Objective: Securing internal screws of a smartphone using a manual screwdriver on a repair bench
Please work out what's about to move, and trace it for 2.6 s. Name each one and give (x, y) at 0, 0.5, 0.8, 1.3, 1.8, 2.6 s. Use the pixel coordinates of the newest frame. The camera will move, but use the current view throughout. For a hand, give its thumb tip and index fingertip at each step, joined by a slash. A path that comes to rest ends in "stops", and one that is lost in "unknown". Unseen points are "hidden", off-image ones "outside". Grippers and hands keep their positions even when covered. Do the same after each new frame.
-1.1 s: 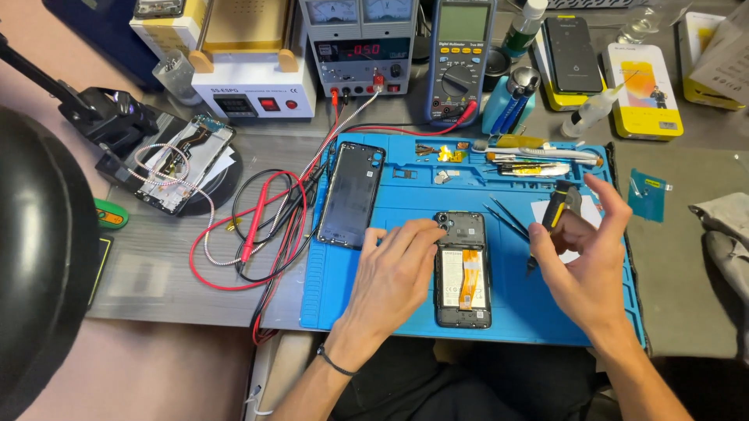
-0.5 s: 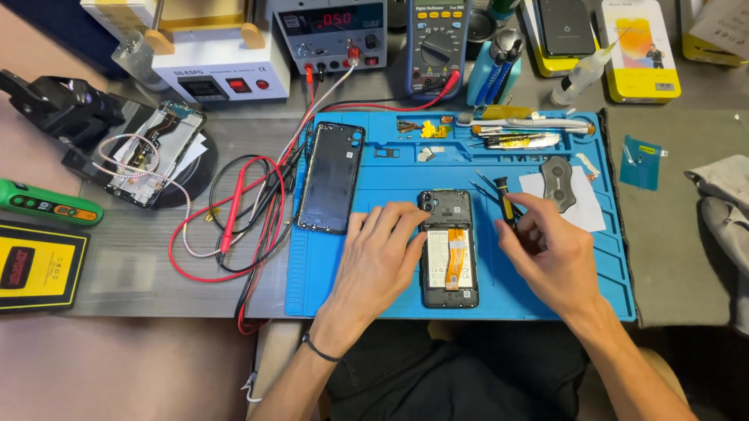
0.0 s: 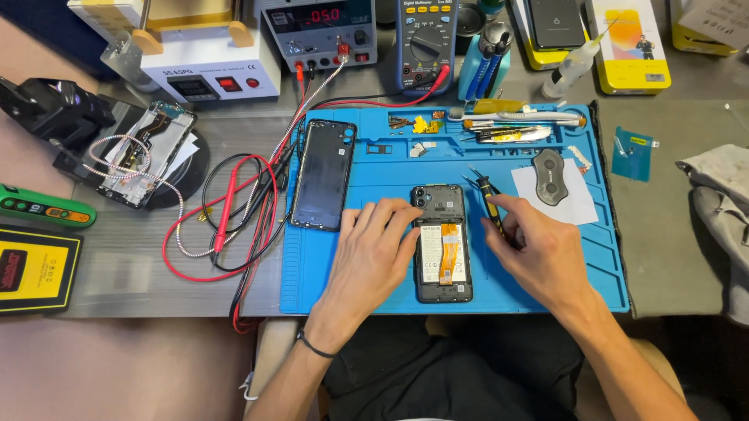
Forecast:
black and yellow screwdriver: (493, 209) (492, 209) (501, 198) (527, 284) (514, 280) (516, 239)
left hand: (416, 229)/(420, 217) (416, 229)/(420, 219) (415, 229)/(420, 219) (431, 238)/(423, 221) stops
right hand: (490, 221)/(491, 203) (490, 220)/(491, 204) (504, 212)/(524, 182) (501, 288)/(513, 275) (492, 287)/(500, 270) (501, 266)/(521, 227)

